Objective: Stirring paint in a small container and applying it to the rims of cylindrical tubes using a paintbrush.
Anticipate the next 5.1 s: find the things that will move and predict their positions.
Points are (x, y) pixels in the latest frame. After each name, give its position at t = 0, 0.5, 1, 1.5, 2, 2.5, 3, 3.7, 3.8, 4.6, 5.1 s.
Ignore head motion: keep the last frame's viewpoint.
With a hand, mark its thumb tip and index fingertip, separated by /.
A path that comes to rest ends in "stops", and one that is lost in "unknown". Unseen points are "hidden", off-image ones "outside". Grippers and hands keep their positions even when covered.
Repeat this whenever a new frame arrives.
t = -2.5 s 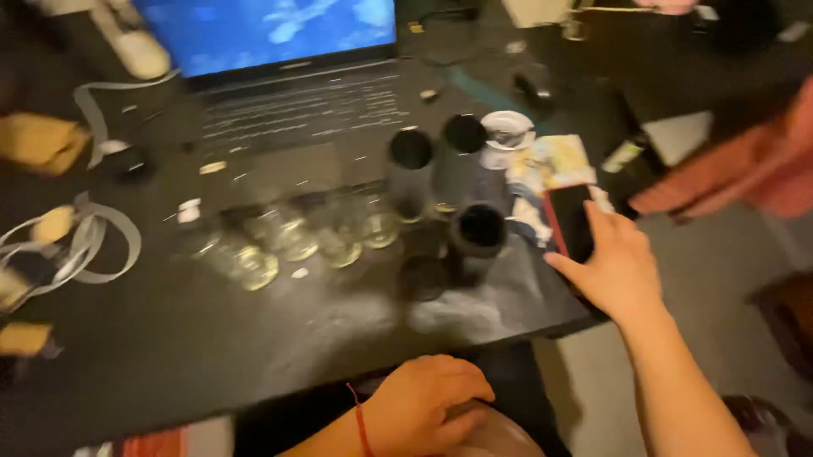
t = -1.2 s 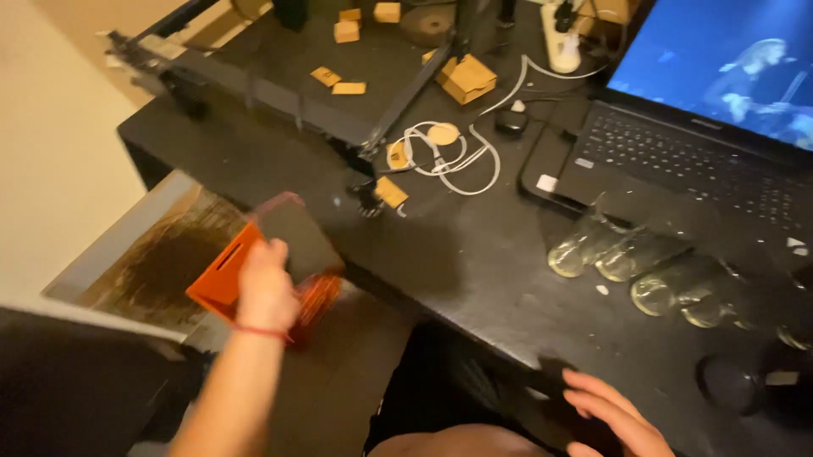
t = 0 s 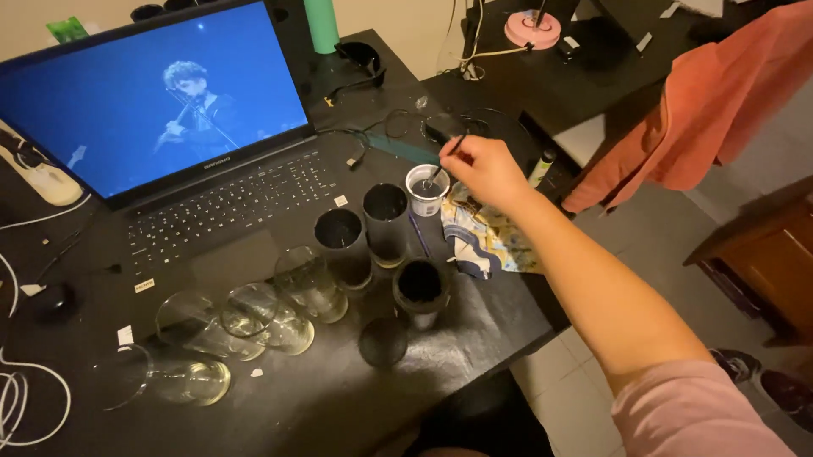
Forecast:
black-handled paintbrush: (447, 155) (456, 191) (462, 188) (455, 169) (467, 175) (462, 183) (469, 178) (466, 181) (455, 184) (462, 187) (466, 183)
right hand: (445, 166)/(443, 161) (454, 192)/(460, 191) (457, 187)/(461, 187) (448, 170)/(451, 167) (461, 175)/(460, 174) (458, 169)/(471, 193) (465, 181)/(459, 177) (457, 177)/(456, 178) (451, 178)/(451, 179) (453, 178)/(454, 179) (457, 176)/(457, 174)

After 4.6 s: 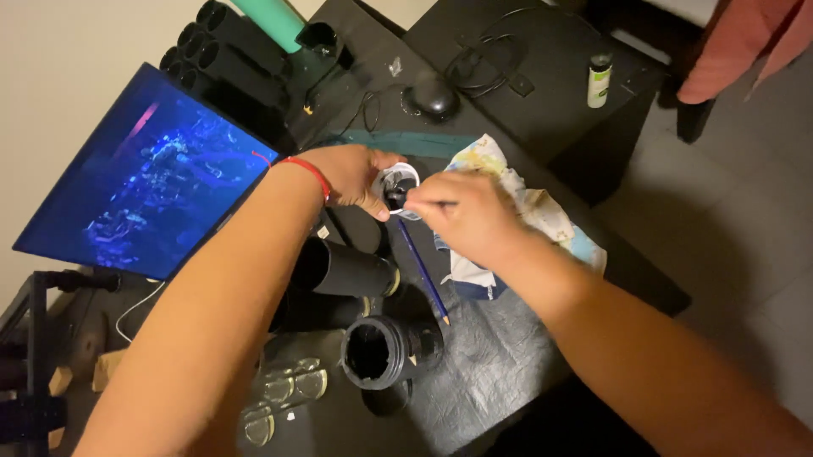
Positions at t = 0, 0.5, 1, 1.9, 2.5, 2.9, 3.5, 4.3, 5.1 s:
black-handled paintbrush: (428, 202) (433, 194) (436, 192) (442, 198) (423, 202) (431, 196) (441, 183) (444, 186) (447, 183)
left hand: (394, 229)/(411, 168) (394, 233)/(408, 170) (390, 233)/(404, 176) (414, 221)/(386, 208) (411, 224)/(380, 214) (409, 226)/(379, 214) (409, 228)/(380, 206) (412, 226)/(382, 212) (410, 227)/(379, 216)
right hand: (415, 194)/(412, 197) (420, 189)/(416, 188) (422, 186)/(419, 185) (423, 185)/(422, 187) (417, 191)/(425, 205) (420, 183)/(420, 195) (428, 177)/(432, 182) (431, 192)/(423, 193) (439, 185)/(425, 196)

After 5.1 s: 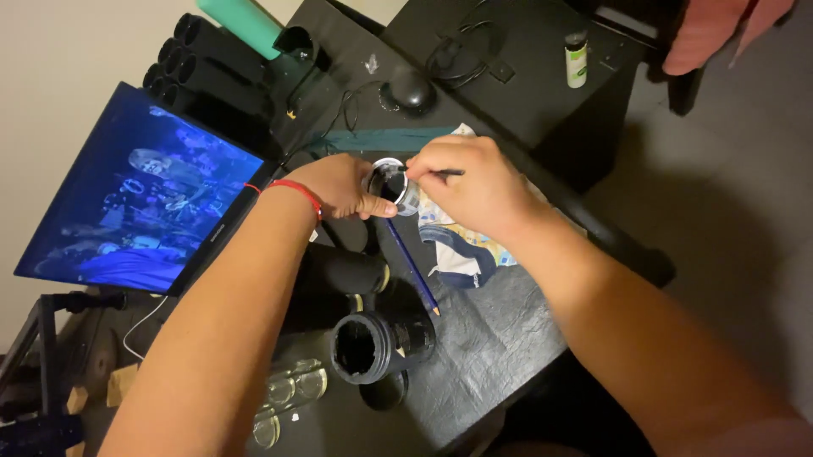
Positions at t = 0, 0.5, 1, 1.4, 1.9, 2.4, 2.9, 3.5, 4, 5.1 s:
black-handled paintbrush: (428, 171) (422, 179) (416, 196) (425, 179) (416, 190) (423, 172) (419, 173) (416, 182) (414, 172) (415, 184)
right hand: (420, 174)/(407, 186) (419, 176)/(405, 187) (410, 180)/(397, 196) (417, 173)/(406, 187) (415, 181)/(401, 195) (415, 166)/(407, 174) (403, 174)/(403, 179) (400, 176)/(388, 183) (407, 172)/(400, 172) (404, 177)/(410, 187)

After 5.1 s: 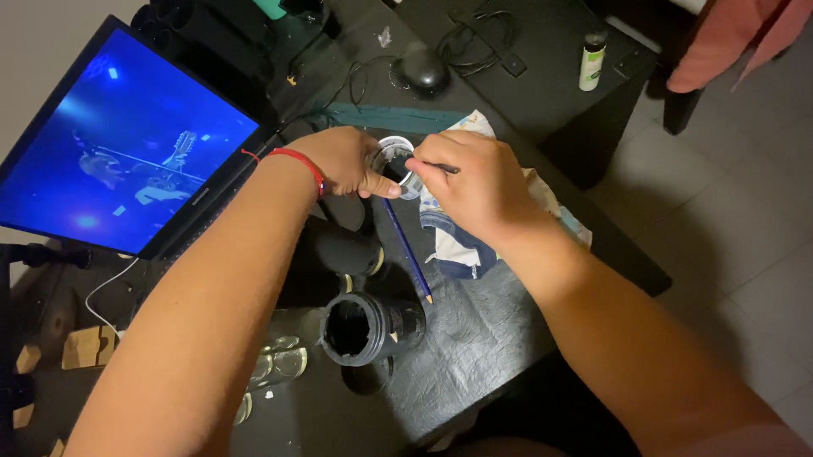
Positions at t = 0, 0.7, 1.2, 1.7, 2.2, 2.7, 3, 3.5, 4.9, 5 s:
black-handled paintbrush: (428, 164) (433, 151) (437, 158) (435, 154) (433, 154) (477, 120) (552, 160) (576, 279) (617, 312) (611, 284)
patterned cloth rag: (476, 221) (476, 221) (476, 221) (476, 221) (476, 221) (476, 221) (476, 221) (482, 209) (493, 201) (488, 201)
left hand: (404, 200)/(376, 178) (401, 202)/(373, 181) (402, 199)/(374, 179) (403, 199)/(373, 179) (402, 200)/(370, 183) (397, 195)/(362, 151) (446, 245)/(424, 205) (478, 275)/(471, 270) (499, 258)/(525, 229) (499, 258)/(525, 228)
right hand: (418, 155)/(423, 166) (420, 150)/(415, 156) (433, 146)/(432, 161) (420, 146)/(439, 161) (417, 154)/(417, 157) (474, 106)/(465, 125) (543, 144)/(529, 162) (575, 282)/(558, 272) (582, 299)/(572, 286) (575, 279)/(575, 263)

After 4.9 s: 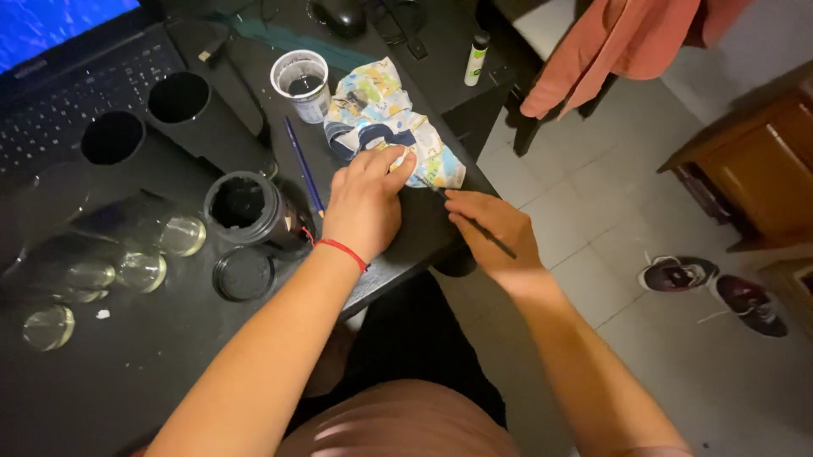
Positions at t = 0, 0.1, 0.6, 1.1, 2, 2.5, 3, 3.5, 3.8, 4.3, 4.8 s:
black-handled paintbrush: (473, 222) (471, 204) (454, 175) (485, 172) (508, 214) (477, 273) (476, 238) (467, 221) (315, 172) (246, 176) (300, 170)
patterned cloth rag: (391, 128) (385, 129) (367, 131) (363, 132) (328, 147) stops
left hand: (389, 184)/(413, 162) (388, 185)/(413, 161) (390, 178)/(414, 161) (390, 184)/(412, 160) (367, 307)/(389, 271) (317, 327)/(330, 295) (107, 359)/(95, 414) outside (15, 348)/outside (31, 343)/outside (143, 391)/(86, 366)
right hand: (450, 212)/(444, 201) (447, 198)/(448, 188) (433, 175)/(432, 175) (472, 170)/(464, 169) (534, 213)/(514, 216) (502, 273)/(482, 267) (505, 246)/(494, 232) (497, 228)/(496, 226) (306, 170)/(311, 171) (237, 201)/(261, 214) (265, 171)/(271, 170)

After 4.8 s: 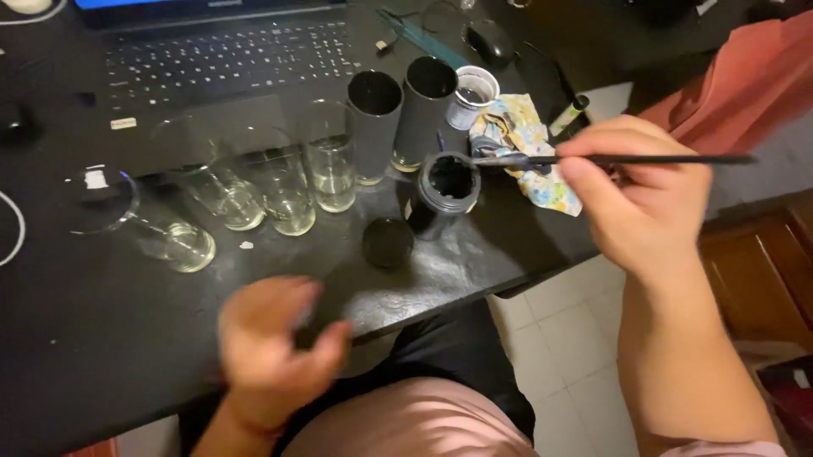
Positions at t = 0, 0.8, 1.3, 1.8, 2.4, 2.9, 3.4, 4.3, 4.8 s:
black-handled paintbrush: (603, 160) (654, 272) (501, 216) (495, 178) (511, 177) (614, 243) (516, 241) (494, 219) (610, 217)
open jar of black paint: (442, 194) (452, 220) (440, 216) (433, 204) (450, 177) (457, 188) (454, 205) (457, 203) (457, 192)
left hand: (334, 317)/(300, 280) (453, 241)/(453, 185) (439, 250)/(436, 174) (402, 273)/(394, 191) (421, 266)/(406, 189) (454, 212)/(451, 154) (451, 214)/(457, 168) (445, 215)/(458, 168) (467, 227)/(446, 161)
right hand: (562, 154)/(563, 155) (650, 268)/(645, 256) (443, 255)/(485, 215) (427, 235)/(477, 202) (441, 215)/(492, 191) (633, 246)/(597, 223) (508, 243)/(504, 234) (485, 219)/(484, 211) (660, 215)/(625, 216)

